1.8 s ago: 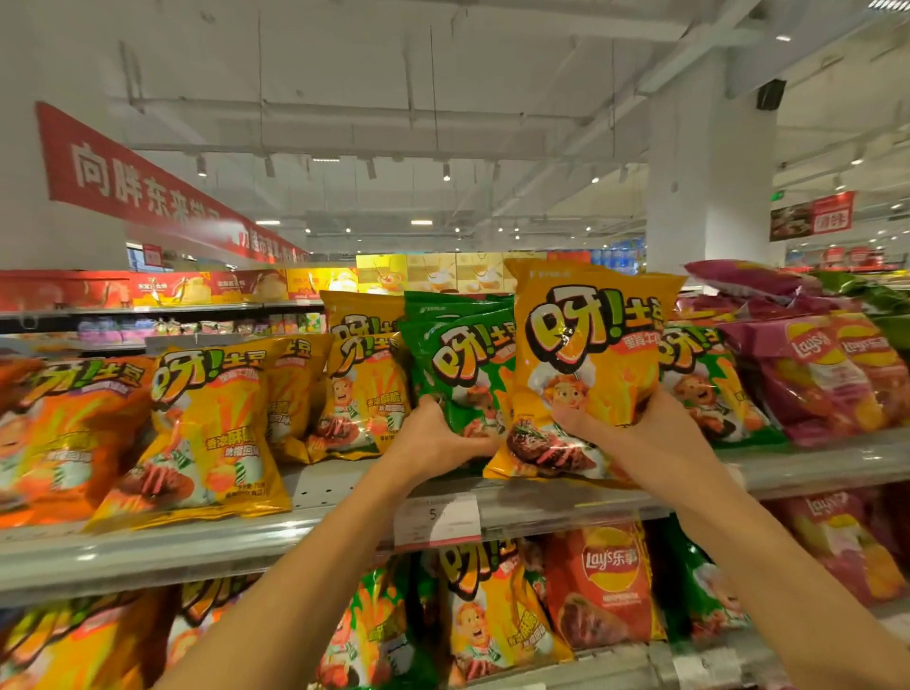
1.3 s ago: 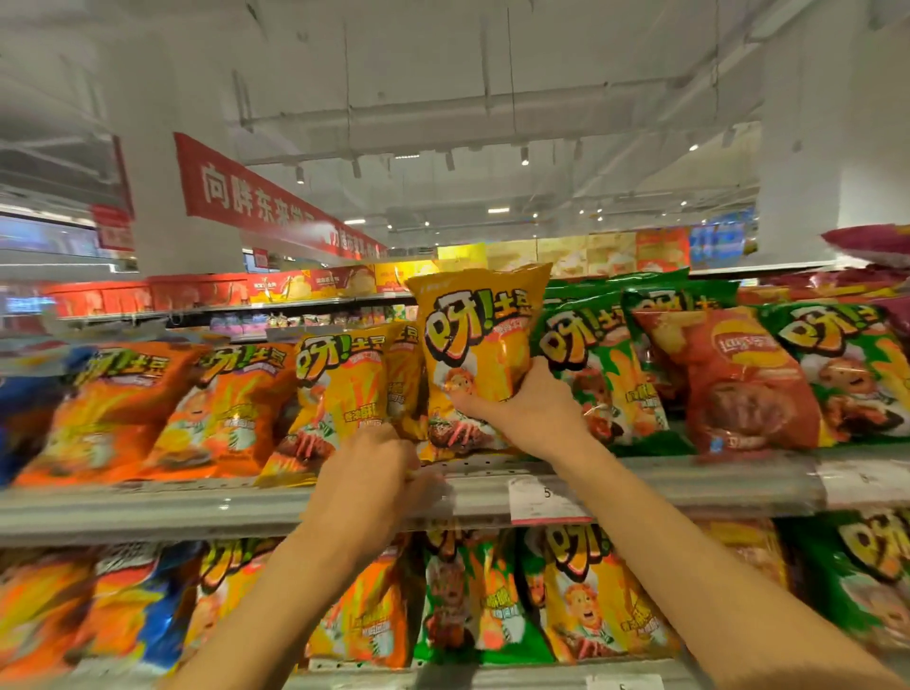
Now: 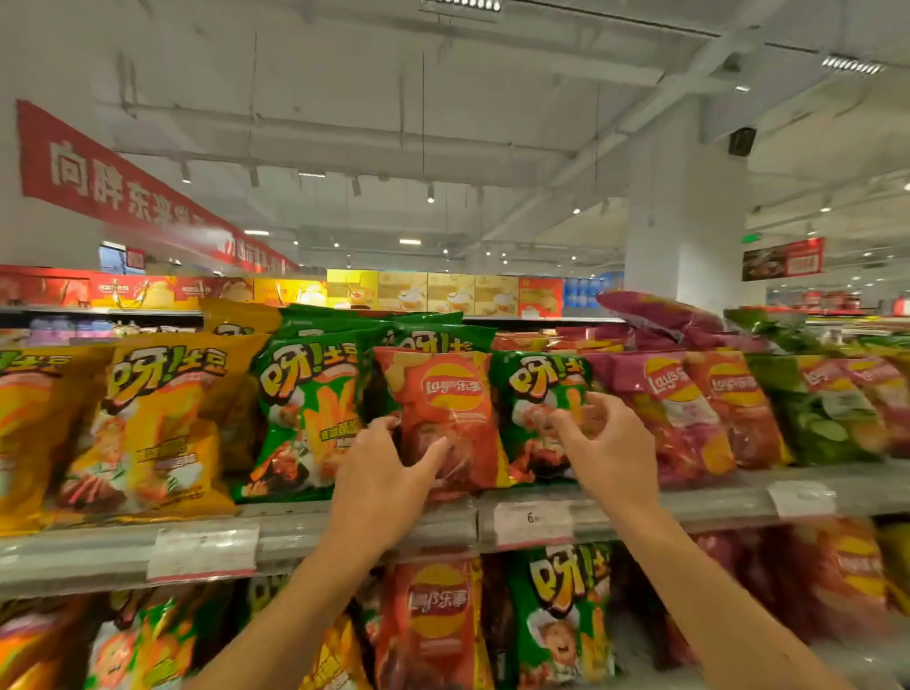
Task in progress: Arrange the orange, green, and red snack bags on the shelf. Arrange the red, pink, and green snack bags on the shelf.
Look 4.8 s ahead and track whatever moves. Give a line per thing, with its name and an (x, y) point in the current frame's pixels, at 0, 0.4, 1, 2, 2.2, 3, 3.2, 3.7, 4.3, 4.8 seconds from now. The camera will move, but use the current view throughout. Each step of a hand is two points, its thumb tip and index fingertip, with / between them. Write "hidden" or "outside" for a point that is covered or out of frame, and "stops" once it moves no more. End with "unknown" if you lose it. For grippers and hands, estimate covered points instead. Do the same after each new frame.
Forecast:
red Lay's chip bag: (446, 415) (455, 416) (458, 402) (547, 405) stops
green potato stick bag: (543, 413) (549, 416) (545, 414) (703, 402) (688, 412) (441, 403) (437, 415) stops
pink Lay's chip bag: (677, 415) (677, 415) (677, 415) (677, 415) (677, 415) (677, 415) (677, 415) (677, 415) (677, 415) (699, 407)
left hand: (451, 435)/(392, 411) (496, 419)/(433, 448) (493, 418)/(451, 420) (583, 420)/(543, 420) (589, 417)/(541, 423) (422, 495)/(383, 488) (422, 494)/(385, 494) (521, 480)/(492, 473) (748, 423)/(605, 414) (733, 429)/(670, 420)
right hand: (549, 405)/(580, 393) (537, 415)/(577, 424) (532, 431)/(547, 436) (683, 435)/(694, 416) (674, 444)/(686, 437) (423, 427)/(443, 422) (422, 438)/(442, 438) (506, 402)/(528, 379) (749, 414)/(764, 400) (711, 428)/(699, 416)

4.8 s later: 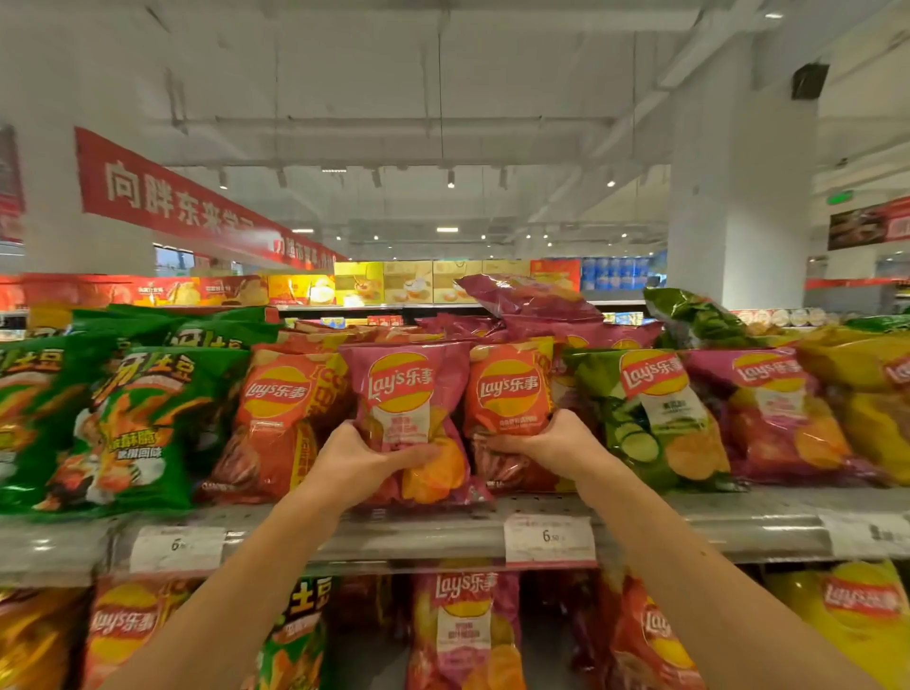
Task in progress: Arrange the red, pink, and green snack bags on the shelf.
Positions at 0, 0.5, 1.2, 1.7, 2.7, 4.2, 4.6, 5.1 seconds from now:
pink Lay's chip bag: (409, 421) (423, 386) (510, 413) stops
red Lay's chip bag: (512, 413) (596, 371) (651, 421) (429, 390) (384, 425) stops
green Lay's cucumber chip bag: (657, 415) (657, 415) (657, 415) (657, 415) (657, 415) (676, 381) (706, 386) (764, 400)
pink Lay's chip bag: (775, 410) (775, 410) (775, 410) (775, 410) (775, 410) (740, 405) (887, 385) outside
left hand: (442, 450)/(410, 433) (461, 417)/(394, 394) (548, 436)/(458, 415) (367, 504)/(328, 510) (463, 481)/(443, 494) (729, 421)/(611, 386) (749, 416)/(678, 391) (824, 426)/(695, 404)
right hand: (479, 444)/(506, 425) (563, 407)/(608, 376) (617, 461)/(655, 411) (394, 423)/(457, 392) (501, 440)/(528, 405) (740, 432)/(738, 407) (875, 412)/(895, 387) outside

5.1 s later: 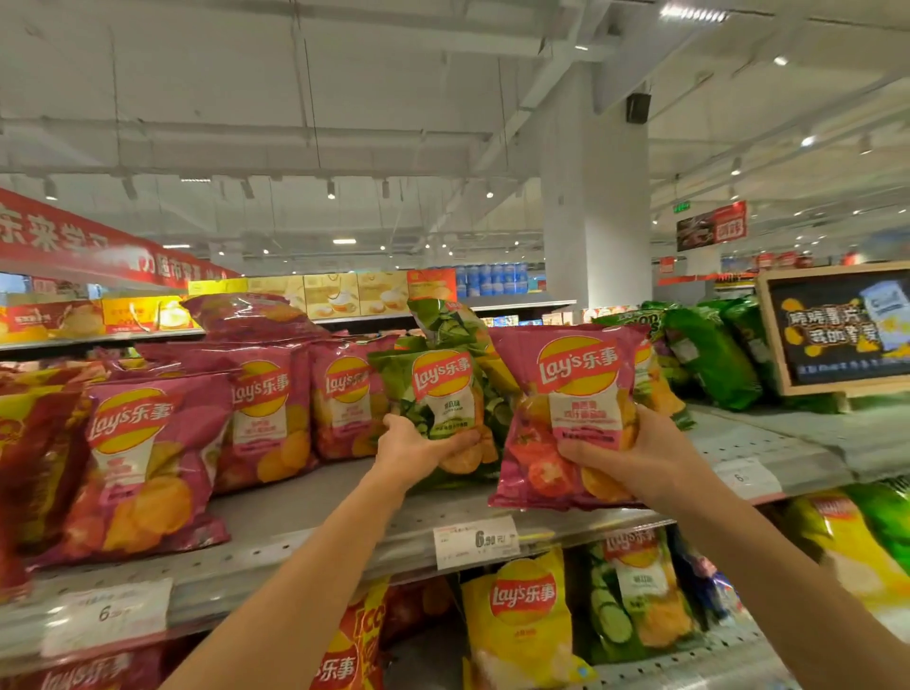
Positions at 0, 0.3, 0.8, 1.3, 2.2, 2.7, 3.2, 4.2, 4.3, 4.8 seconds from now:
pink Lay's chip bag: (573, 415) (536, 416) (328, 426) (304, 442) (321, 444) stops
yellow Lay's chip bag: (647, 377) (647, 377) (647, 377) (647, 377) (647, 377) (643, 392) (681, 373) (738, 370) stops
green Lay's cucumber chip bag: (668, 384) (668, 384) (668, 384) (668, 384) (668, 384) (624, 380) (718, 361) (740, 363) (708, 362) (557, 399)
left hand: (477, 431)/(398, 418) (456, 436)/(382, 419) (285, 545)/(240, 562) (282, 533)/(258, 538) (610, 402)/(505, 395) (596, 420)/(529, 430) (619, 406)/(578, 393) (604, 400)/(585, 437) (625, 425)/(578, 466) (600, 476)/(555, 482)
right hand: (558, 450)/(574, 409) (516, 450)/(539, 409) (308, 459)/(350, 423) (277, 479)/(318, 455) (657, 390)/(673, 376) (624, 411)/(623, 386) (718, 394)/(704, 379) (735, 401)/(709, 377) (694, 403)/(686, 378) (543, 437)/(559, 412)

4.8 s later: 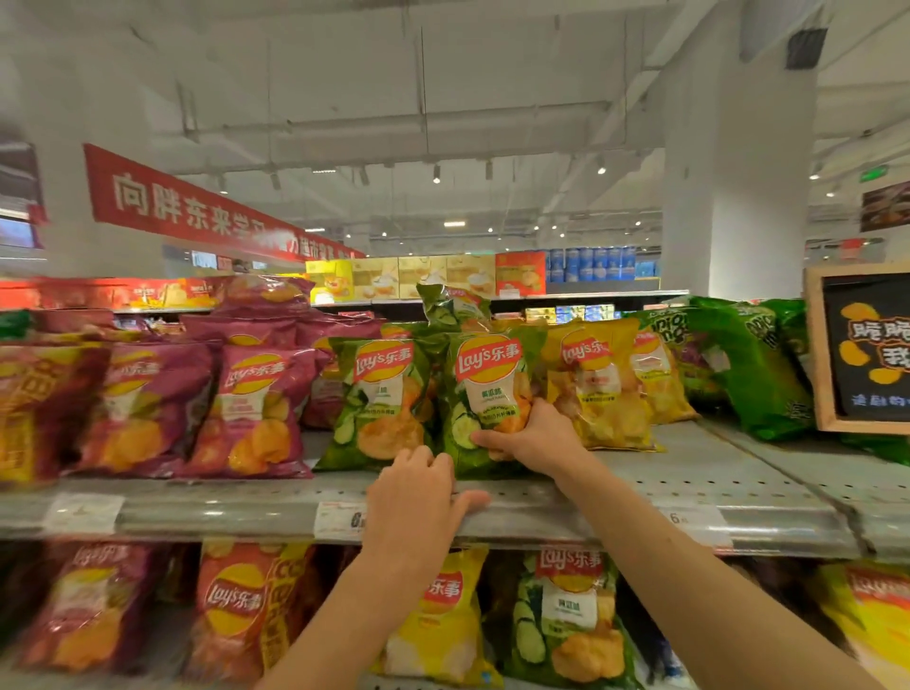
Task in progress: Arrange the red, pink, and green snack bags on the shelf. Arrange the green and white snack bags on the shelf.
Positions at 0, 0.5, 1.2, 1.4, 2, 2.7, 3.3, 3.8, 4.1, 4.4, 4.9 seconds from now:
left hand: (494, 484)/(450, 481) (524, 479)/(495, 464) outside outside outside outside outside outside outside outside outside
right hand: (468, 435)/(514, 413) (533, 431)/(564, 415) outside unknown

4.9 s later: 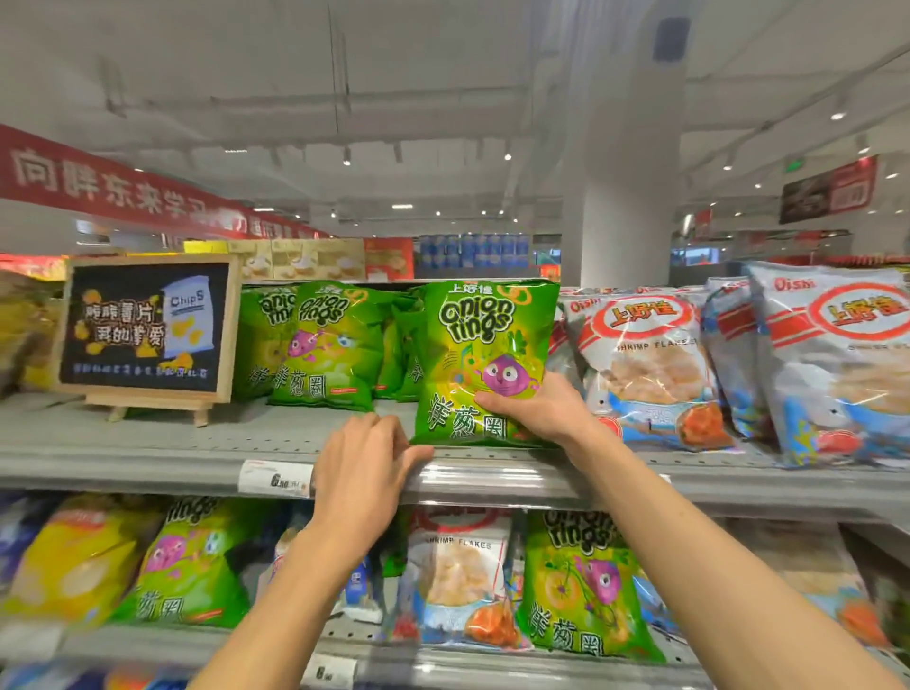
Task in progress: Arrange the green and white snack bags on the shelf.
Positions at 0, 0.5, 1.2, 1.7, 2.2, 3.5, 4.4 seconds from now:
white shrimp flakes bag: (461, 576) (461, 576) (461, 576) (461, 576) (461, 570) (563, 568) hidden
green onion rings bag: (586, 583) (586, 583) (586, 583) (586, 583) (582, 580) (744, 636) (508, 617)
left hand: (435, 446)/(401, 452) (444, 493)/(431, 472) outside/(430, 675) (457, 597)/(409, 573) (470, 593)/(447, 575) (585, 598)/(528, 578) (361, 637)/(353, 635)
right hand: (473, 396)/(495, 396) (547, 447)/(591, 418) (618, 684)/(652, 661) (583, 613)/(626, 575) (561, 600)/(598, 575) outside/(754, 660) (471, 676)/(519, 648)

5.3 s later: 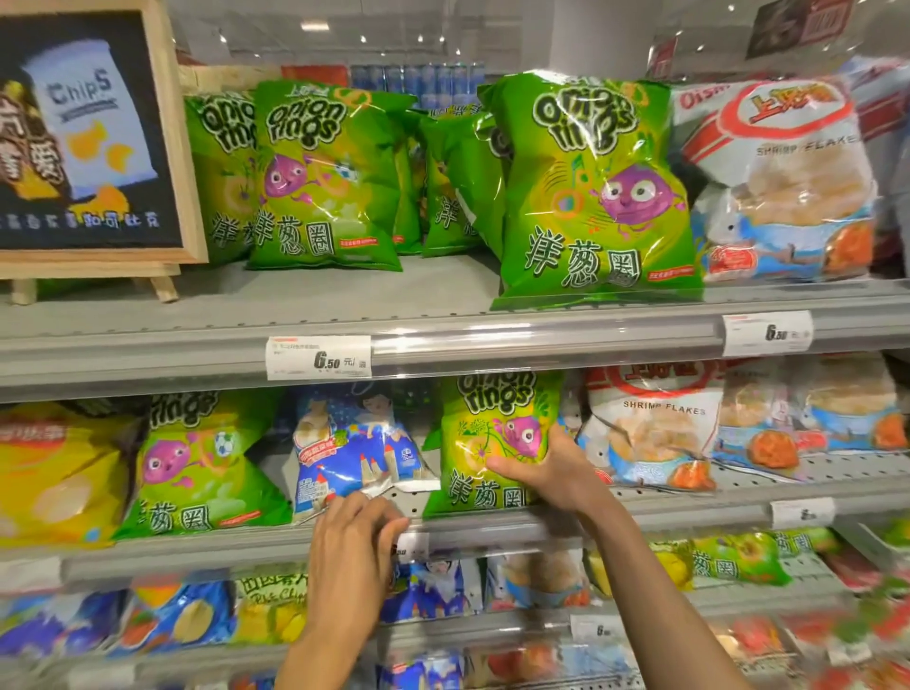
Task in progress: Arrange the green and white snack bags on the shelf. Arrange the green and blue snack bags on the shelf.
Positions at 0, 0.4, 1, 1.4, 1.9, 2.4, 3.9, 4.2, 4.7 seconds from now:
green onion rings bag: (498, 441) (497, 437) (459, 441) stops
green onion rings bag: (199, 461) (199, 461) (199, 461) (199, 461) (208, 466) (202, 464) (365, 448) (376, 447) (307, 456)
blue Lonely God snack bag: (358, 447) (358, 447) (358, 447) (358, 447) (353, 452) (336, 452) (524, 485) (517, 483) (358, 490)
left hand: (408, 521)/(405, 529) (410, 524)/(402, 525) (302, 503)/(295, 500) (128, 479)/(111, 466) (207, 466)/(185, 451) (213, 478)/(198, 448) (373, 454)/(333, 432) (387, 451)/(342, 446) (241, 483)/(242, 475)
right hand: (488, 467)/(515, 439) (485, 471)/(528, 427) (437, 484)/(477, 455) (341, 489)/(398, 458) (334, 444)/(412, 414) (311, 455)/(366, 445) (490, 543)/(533, 535) (480, 543)/(528, 523) (305, 561)/(373, 533)

